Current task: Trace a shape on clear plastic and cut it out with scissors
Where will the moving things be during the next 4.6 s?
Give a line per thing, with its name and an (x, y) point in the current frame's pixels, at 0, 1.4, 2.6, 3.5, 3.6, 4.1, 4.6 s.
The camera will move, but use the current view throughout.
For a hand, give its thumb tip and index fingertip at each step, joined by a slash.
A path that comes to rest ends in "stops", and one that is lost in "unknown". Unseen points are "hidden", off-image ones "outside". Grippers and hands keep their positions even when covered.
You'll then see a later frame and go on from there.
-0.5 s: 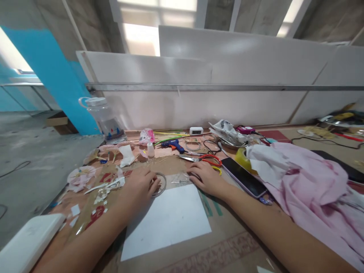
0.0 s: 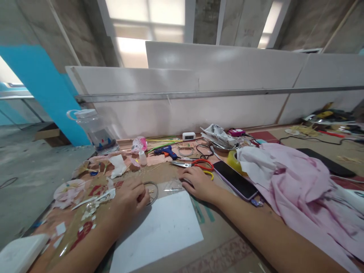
small white stick: hidden hidden hidden (194, 129) (197, 124) (163, 172) (169, 180)
left hand: (147, 189)/(141, 201) (155, 191)/(155, 187) (153, 187)/(156, 186) (151, 188)/(156, 187) (151, 189)/(156, 186) (163, 173)/(166, 165) (159, 180)/(168, 178)
right hand: (183, 183)/(180, 179) (202, 158)/(199, 157) (198, 148)/(199, 145) (193, 133)/(195, 131) (194, 129)/(195, 128) (167, 171)/(173, 174) (174, 175)/(175, 181)

